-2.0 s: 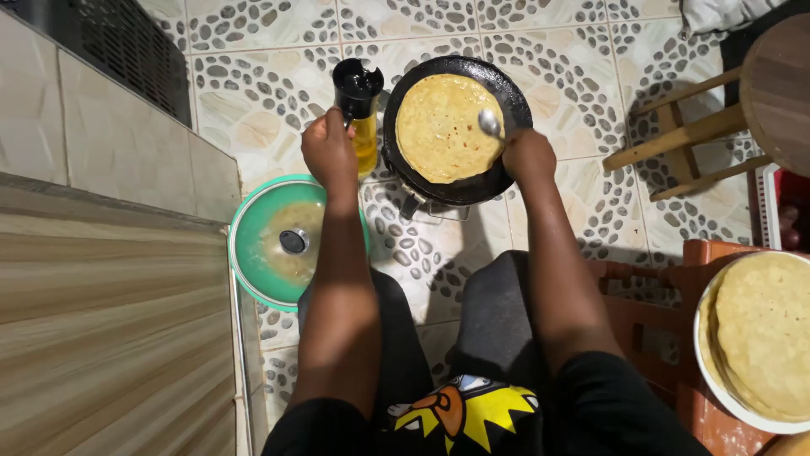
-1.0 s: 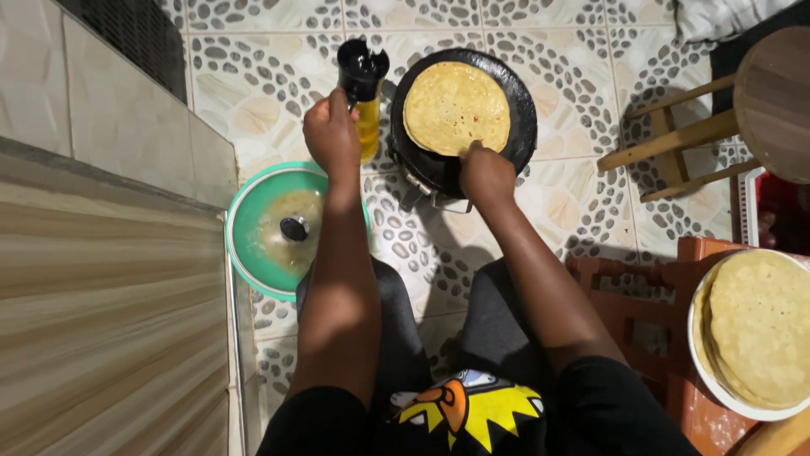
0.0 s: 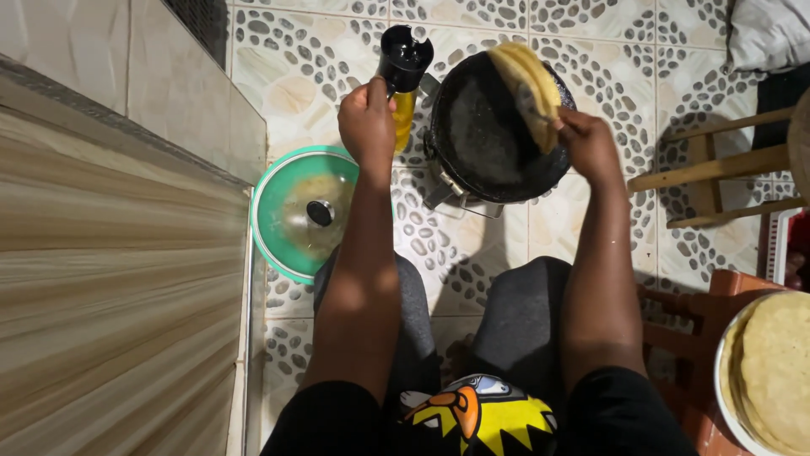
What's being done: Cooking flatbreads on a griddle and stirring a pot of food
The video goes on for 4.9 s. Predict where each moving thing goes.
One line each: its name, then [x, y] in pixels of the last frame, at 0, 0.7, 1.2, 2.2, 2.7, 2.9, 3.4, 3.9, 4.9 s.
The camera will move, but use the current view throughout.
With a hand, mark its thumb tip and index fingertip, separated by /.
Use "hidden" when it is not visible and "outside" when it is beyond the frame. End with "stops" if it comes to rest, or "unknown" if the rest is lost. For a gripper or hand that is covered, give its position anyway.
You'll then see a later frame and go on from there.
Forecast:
oil dispenser bottle with black top: [402, 91] [409, 91] [410, 91] [408, 88] [416, 91] [420, 90] [430, 93] [430, 94] [400, 92]
metal spoon: [544, 117] [576, 143] [560, 145] [525, 148] [575, 151] [567, 158] [570, 155] [573, 152] [806, 329]
stack of browned flatbreads: [528, 91] [517, 121] [513, 122] [514, 113] [514, 113] [514, 113] [525, 116] [526, 134] [526, 134]
pale round flatbread: [785, 374] [785, 374] [785, 374] [785, 374] [785, 374] [785, 374] [785, 374] [785, 374] outside
left hand: [377, 85]/[392, 111] [388, 81]/[400, 107] [390, 83]/[401, 109] [387, 81]/[400, 106] [395, 84]/[406, 109] [398, 82]/[409, 108] [409, 84]/[418, 110] [410, 83]/[420, 110] [376, 81]/[379, 97]
right hand: [554, 121]/[549, 112] [593, 147]/[593, 149] [545, 122]/[568, 134] [543, 160]/[558, 161] [599, 159]/[596, 158] [575, 156]/[577, 161] [566, 139]/[587, 150] [576, 149]/[597, 159] [725, 341]/[779, 359]

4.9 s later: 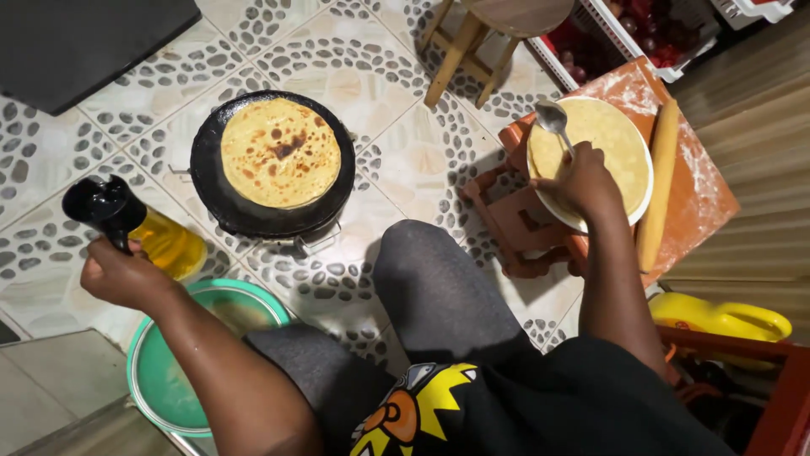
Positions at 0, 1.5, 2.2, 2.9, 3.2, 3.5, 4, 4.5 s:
oil dispenser bottle with black top: [142, 231] [118, 253] [121, 245] [125, 238] [130, 227] [147, 220] [138, 233] [130, 240]
metal spoon: [561, 132] [261, 177] [272, 200] [241, 134] [70, 215] [93, 240] [83, 250] [72, 260]
pale round flatbread: [595, 155] [253, 153] [251, 161] [242, 175] [242, 175] [242, 175] [272, 157] [270, 163]
left hand: [108, 244]/[126, 252] [89, 264]/[126, 265] [95, 257]/[130, 260] [95, 247]/[134, 254] [90, 223]/[151, 242] [112, 240]/[150, 236] [112, 248]/[147, 242] [101, 257]/[138, 245]
right hand: [531, 182]/[568, 163] [280, 174]/[273, 167] [291, 195]/[284, 188] [267, 150]/[259, 144] [143, 215]/[128, 208] [145, 221]/[121, 222] [235, 168]/[243, 133] [228, 189]/[221, 152]

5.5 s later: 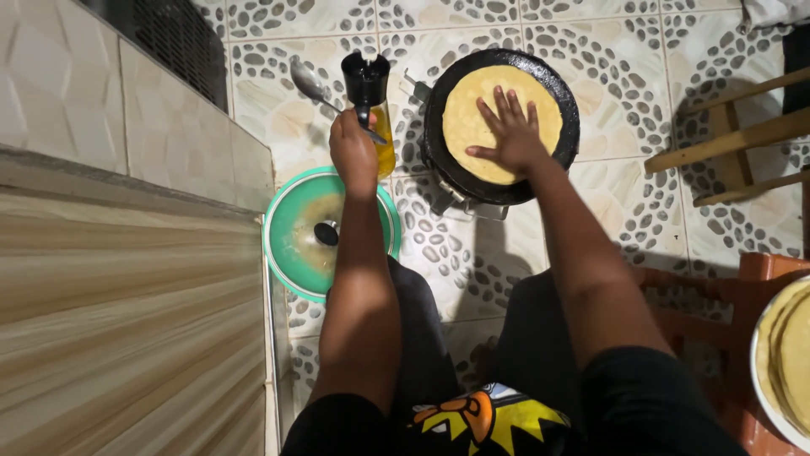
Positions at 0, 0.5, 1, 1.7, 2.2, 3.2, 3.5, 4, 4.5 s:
oil dispenser bottle with black top: [372, 114] [385, 105] [404, 95] [447, 114] [499, 123] [463, 129] [434, 125] [422, 113] [409, 109]
metal spoon: [333, 104] [345, 93] [385, 68] [705, 76] [740, 76] [537, 138] [527, 110] [534, 111] [494, 96]
left hand: [352, 113]/[375, 123] [371, 102]/[395, 115] [400, 92]/[409, 104] [472, 89]/[453, 88] [532, 96]/[515, 112] [447, 96]/[455, 131] [414, 106]/[424, 131] [398, 101]/[415, 123] [384, 103]/[403, 124]
right hand: [461, 150]/[477, 100] [465, 116]/[460, 116] [425, 120]/[417, 113] [693, 136]/[680, 126] [723, 139]/[708, 120] [550, 154]/[539, 150] [541, 126]/[527, 124] [546, 126]/[538, 126] [506, 112]/[496, 108]

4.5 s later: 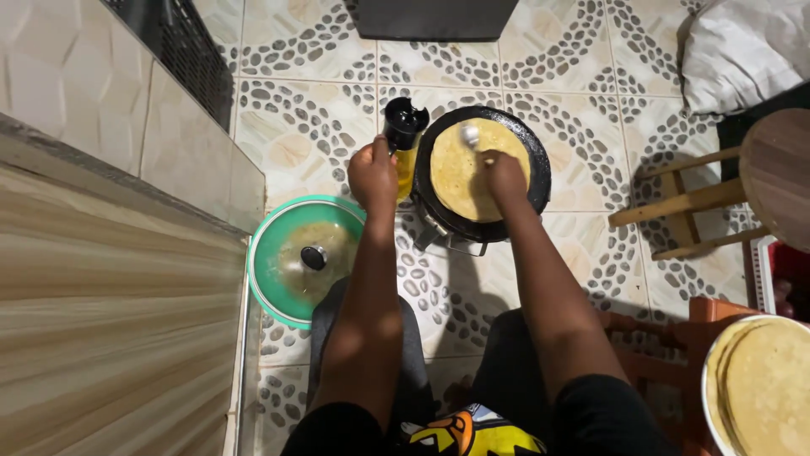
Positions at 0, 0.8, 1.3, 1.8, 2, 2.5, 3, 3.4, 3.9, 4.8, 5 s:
oil dispenser bottle with black top: [404, 148] [398, 145] [405, 144] [437, 155] [438, 161] [457, 125] [495, 150] [440, 156] [408, 142] stops
metal spoon: [477, 147] [527, 206] [484, 207] [534, 217] [556, 194] [565, 196] [541, 188] [468, 157] [457, 142] [524, 167] [507, 201]
left hand: [383, 141]/[397, 161] [377, 137]/[391, 158] [384, 134]/[400, 155] [439, 142]/[434, 163] [468, 148]/[448, 159] [507, 110]/[480, 107] [524, 125]/[502, 134] [424, 140]/[431, 161] [397, 136]/[405, 155] [393, 136]/[398, 157] [390, 136]/[396, 157]
right hand: [487, 161]/[479, 157] [545, 218]/[538, 212] [499, 224]/[491, 222] [554, 230]/[545, 224] [571, 212]/[568, 202] [576, 214]/[575, 203] [549, 206]/[546, 195] [483, 170]/[473, 165] [475, 154]/[465, 150] [529, 181]/[527, 183] [516, 218]/[512, 216]

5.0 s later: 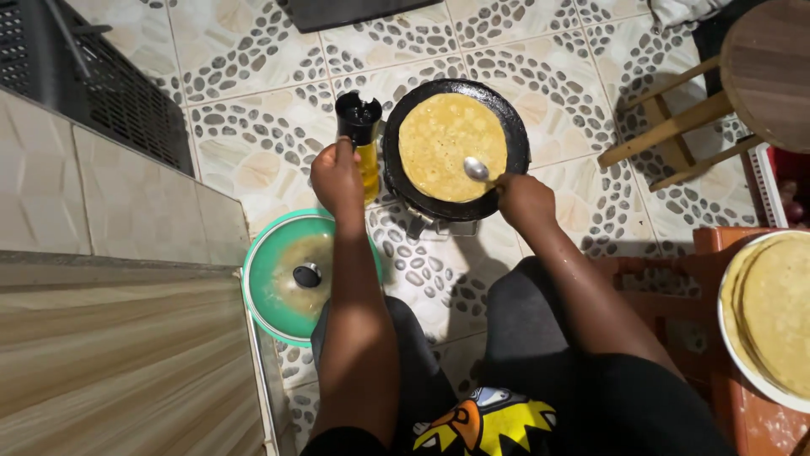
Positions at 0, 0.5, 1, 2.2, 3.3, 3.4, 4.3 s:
metal spoon: [487, 176] [501, 175] [419, 166] [481, 106] hidden hidden hidden
right hand: [500, 192]/[496, 190] [517, 188]/[511, 184] [440, 171]/[429, 175] [491, 110]/[489, 111] [477, 207]/[478, 186] [475, 205]/[469, 181] [491, 174]/[474, 169]

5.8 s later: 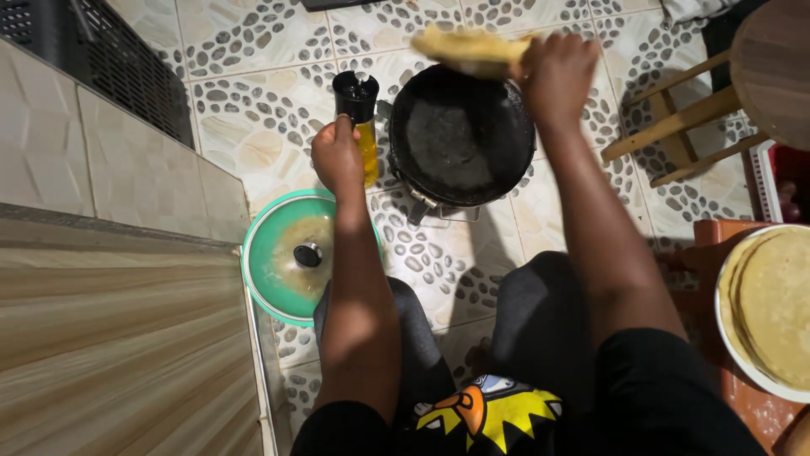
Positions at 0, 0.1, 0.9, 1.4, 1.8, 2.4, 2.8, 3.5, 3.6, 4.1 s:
oil dispenser bottle with black top: [359, 128] [359, 128] [364, 125] [378, 114] [342, 121] [337, 128] [327, 136] [328, 132] stops
metal spoon: hidden hidden [536, 124] [342, 97] [305, 109] [299, 116] [288, 122] [297, 123] stops
stack of browned flatbreads: [471, 57] [458, 96] [460, 137] stops
pale round flatbread: [778, 307] [778, 307] [778, 307] [778, 307] [778, 307] [797, 307] [791, 223] [454, 114] [453, 114] [455, 129]
left hand: [343, 119]/[359, 140] [342, 119]/[359, 139] [351, 117]/[364, 138] [375, 122]/[377, 117] [326, 116]/[345, 118] [319, 122]/[337, 122] [310, 130]/[330, 131] [313, 126]/[336, 129] [314, 126]/[338, 130] [322, 128]/[343, 129]
right hand: [521, 64]/[534, 61] [492, 110]/[513, 102] [549, 144]/[553, 142] [378, 121]/[380, 107] [687, 197]/[714, 189] [775, 297]/[782, 287] outside [449, 156]/[444, 143] [451, 158]/[447, 145] [452, 181]/[446, 164]

